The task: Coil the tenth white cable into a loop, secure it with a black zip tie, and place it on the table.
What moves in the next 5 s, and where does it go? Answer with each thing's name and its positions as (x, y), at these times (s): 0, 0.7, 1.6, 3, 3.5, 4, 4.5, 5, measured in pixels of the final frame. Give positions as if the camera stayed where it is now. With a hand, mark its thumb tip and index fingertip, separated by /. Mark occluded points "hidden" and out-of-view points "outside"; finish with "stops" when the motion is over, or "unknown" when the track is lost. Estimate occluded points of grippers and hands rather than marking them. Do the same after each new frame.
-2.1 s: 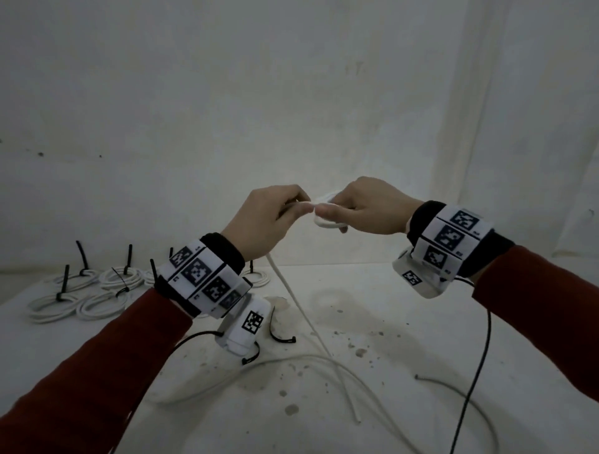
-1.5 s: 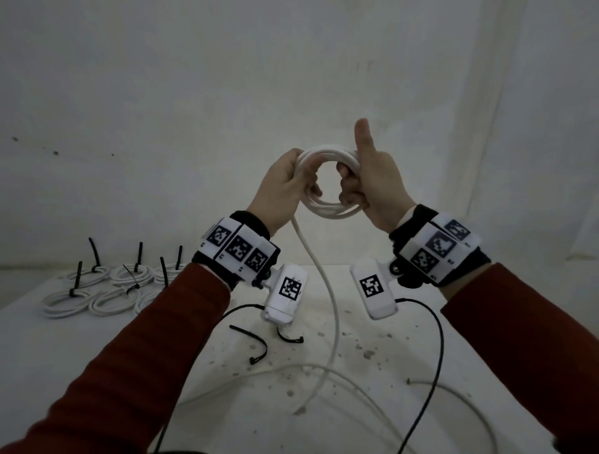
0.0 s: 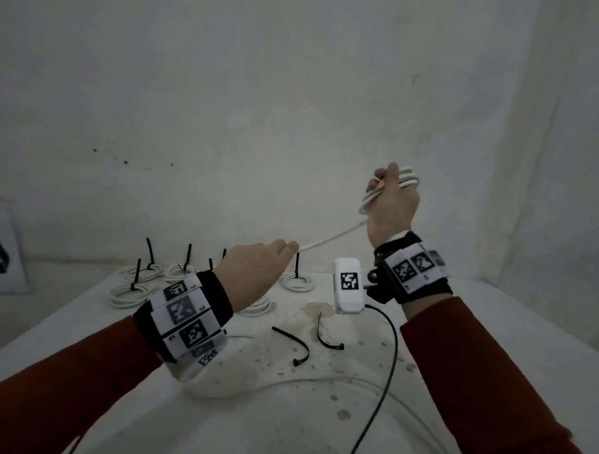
white cable: (388, 190) (296, 248) (287, 255) (284, 236) (294, 251) (290, 259) (285, 268) (256, 290)
left hand: (270, 256)/(298, 235) (264, 211)/(275, 208) (285, 219)/(281, 238) (265, 206)/(259, 229) (276, 222)/(268, 234) (278, 227)/(273, 238) (267, 249)/(274, 262) (246, 265)/(247, 277)
right hand: (390, 168)/(384, 175) (314, 200)/(303, 261) (309, 204)/(299, 238) (318, 234)/(300, 239) (307, 257)/(296, 260) (307, 264)/(292, 274) (294, 276)/(283, 280) (294, 357)/(289, 347)

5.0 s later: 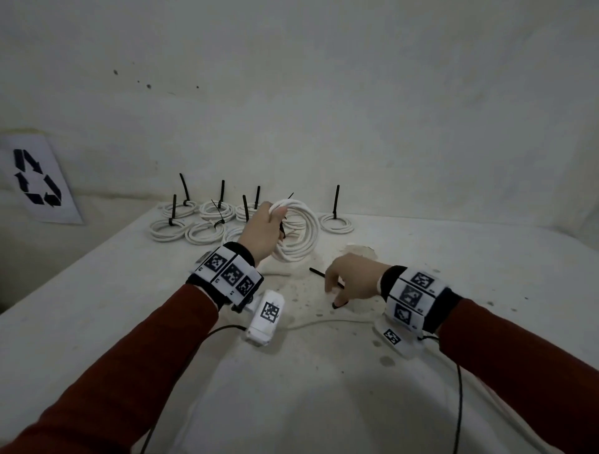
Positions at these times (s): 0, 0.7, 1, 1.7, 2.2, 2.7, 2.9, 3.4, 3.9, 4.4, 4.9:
white cable: (294, 230) (288, 228) (303, 230) (319, 245) (324, 242) (326, 244) (324, 244) (321, 242) (301, 218) (293, 219) (286, 220)
black zip tie: (333, 282) (310, 225) (303, 208) (330, 207) (321, 198) (323, 200) (322, 200) (320, 198) (317, 189) (307, 191) (297, 199)
left hand: (283, 203)/(283, 215) (282, 205)/(275, 212) (300, 206)/(294, 216) (332, 221)/(318, 235) (317, 203)/(308, 226) (323, 205)/(309, 227) (327, 205)/(312, 226) (323, 204)/(310, 223) (319, 199)/(313, 200) (307, 194)/(303, 197) (292, 193)/(293, 202)
right hand: (334, 300)/(329, 291) (336, 230)/(334, 221) (314, 227)/(316, 217) (337, 194)/(339, 187) (332, 200)/(332, 196) (331, 199)/(329, 188) (331, 198)/(328, 187) (329, 201)/(346, 166) (332, 189)/(330, 206) (313, 213)/(313, 222) (296, 224)/(299, 233)

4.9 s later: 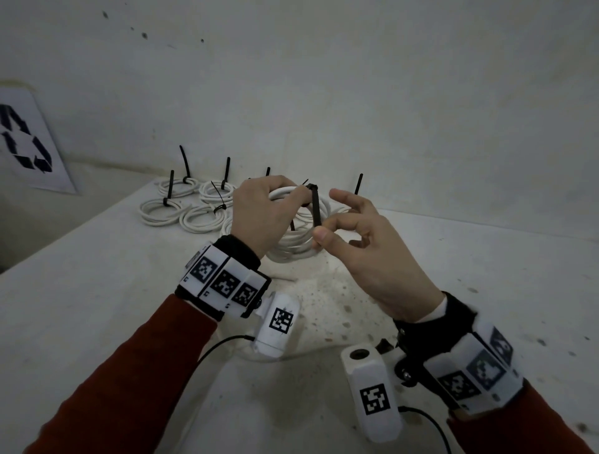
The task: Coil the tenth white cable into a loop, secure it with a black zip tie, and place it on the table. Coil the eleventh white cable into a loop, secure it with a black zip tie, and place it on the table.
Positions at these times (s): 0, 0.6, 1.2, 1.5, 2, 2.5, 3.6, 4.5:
white cable: (298, 225) (318, 224) (362, 232) (363, 234) (358, 244) (358, 251) stops
white cable: (332, 349) (332, 349) (332, 349) (332, 349) (332, 349) outside hidden outside
black zip tie: (315, 201) (318, 168) (368, 193) (371, 204) (365, 215) (366, 228) stops
left hand: (308, 188)/(308, 199) (311, 175)/(307, 197) (352, 240)/(342, 228) (355, 237)/(343, 242) (353, 228)/(345, 230) (416, 320)/(420, 311) (302, 173)/(248, 71) (291, 106)/(302, 114)
right hand: (311, 231)/(313, 246) (335, 222)/(333, 220) (376, 234)/(379, 234) (372, 245)/(379, 244) (375, 236)/(381, 238) (458, 392)/(495, 402) (470, 163)/(450, 213) outside

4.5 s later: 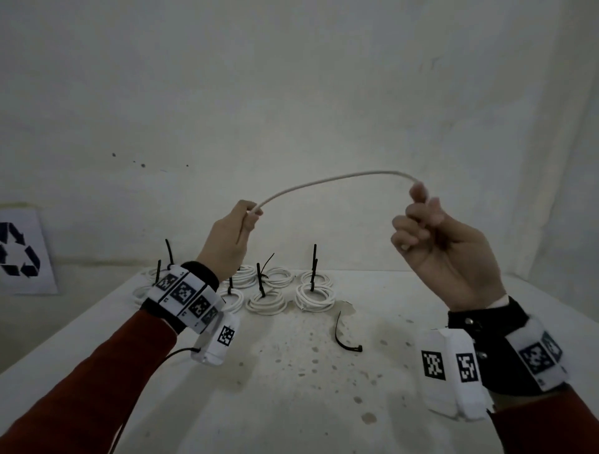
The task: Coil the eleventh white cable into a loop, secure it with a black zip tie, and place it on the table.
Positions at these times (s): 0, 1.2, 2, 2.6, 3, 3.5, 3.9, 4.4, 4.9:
white cable: (323, 181) (343, 269) (388, 189) (307, 247) (308, 260) (350, 237) (373, 235) (305, 287) (315, 291)
left hand: (255, 212)/(262, 215) (332, 263)/(348, 251) (290, 261)/(298, 241) (301, 262)/(302, 252) (298, 228)/(300, 244) (282, 242)/(292, 242) (269, 292)/(286, 286) (286, 271)/(297, 266) (308, 256)/(313, 278)
right hand: (418, 199)/(407, 186) (329, 280)/(369, 312) (433, 174)/(427, 167) (302, 250)/(311, 267) (326, 219)/(320, 259) (380, 202)/(376, 227) (381, 211)/(370, 206) (312, 261)/(299, 300) (343, 231)/(330, 283)

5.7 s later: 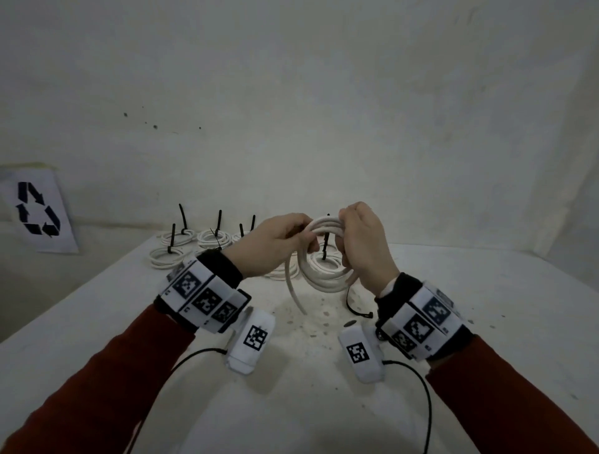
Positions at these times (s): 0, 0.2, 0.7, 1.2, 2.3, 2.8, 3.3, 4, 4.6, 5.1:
white cable: (328, 255) (320, 259) (291, 203) (306, 221) (282, 265) (281, 262) (302, 265) (316, 282) (328, 265) (328, 265)
black zip tie: (349, 307) (349, 307) (349, 307) (349, 307) (350, 306) (325, 274) (298, 255) (320, 240) (326, 229) (323, 231)
left hand: (315, 229)/(321, 237) (324, 220)/(315, 242) (257, 180)/(269, 198) (272, 193)/(282, 215) (263, 244)/(270, 256) (263, 241)/(271, 254) (287, 227)/(285, 238) (327, 247)/(320, 266) (329, 226)/(336, 246) (324, 223)/(325, 245)
right hand: (342, 206)/(344, 220) (335, 201)/(336, 206) (321, 242)/(319, 236) (316, 235)/(310, 217) (355, 306)/(360, 298) (348, 272)/(346, 274) (322, 264)/(319, 265) (335, 218)/(334, 221) (329, 228)/(332, 221) (331, 228)/(333, 221)

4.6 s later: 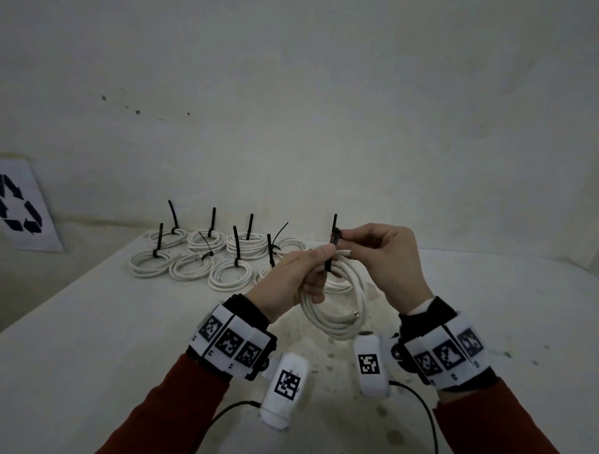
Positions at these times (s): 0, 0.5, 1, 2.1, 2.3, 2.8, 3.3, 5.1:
white cable: (334, 297) (334, 294) (337, 294) (318, 264) (311, 252) (314, 259) (309, 258) (374, 253)
black zip tie: (332, 245) (329, 246) (330, 245) (311, 229) (313, 228) (316, 233) (310, 235) (351, 230)
left hand: (337, 244)/(345, 272) (330, 238)/(331, 267) (331, 234)/(341, 265) (310, 227)/(318, 248) (314, 233)/(314, 228) (320, 239)/(319, 242) (307, 231)/(310, 235) (359, 257)/(360, 251)
right hand: (336, 243)/(340, 236) (339, 243)/(341, 235) (341, 241)/(342, 234) (342, 236)/(346, 232) (337, 224)/(330, 254) (320, 245)/(319, 257) (312, 254)/(314, 265) (389, 262)/(392, 256)

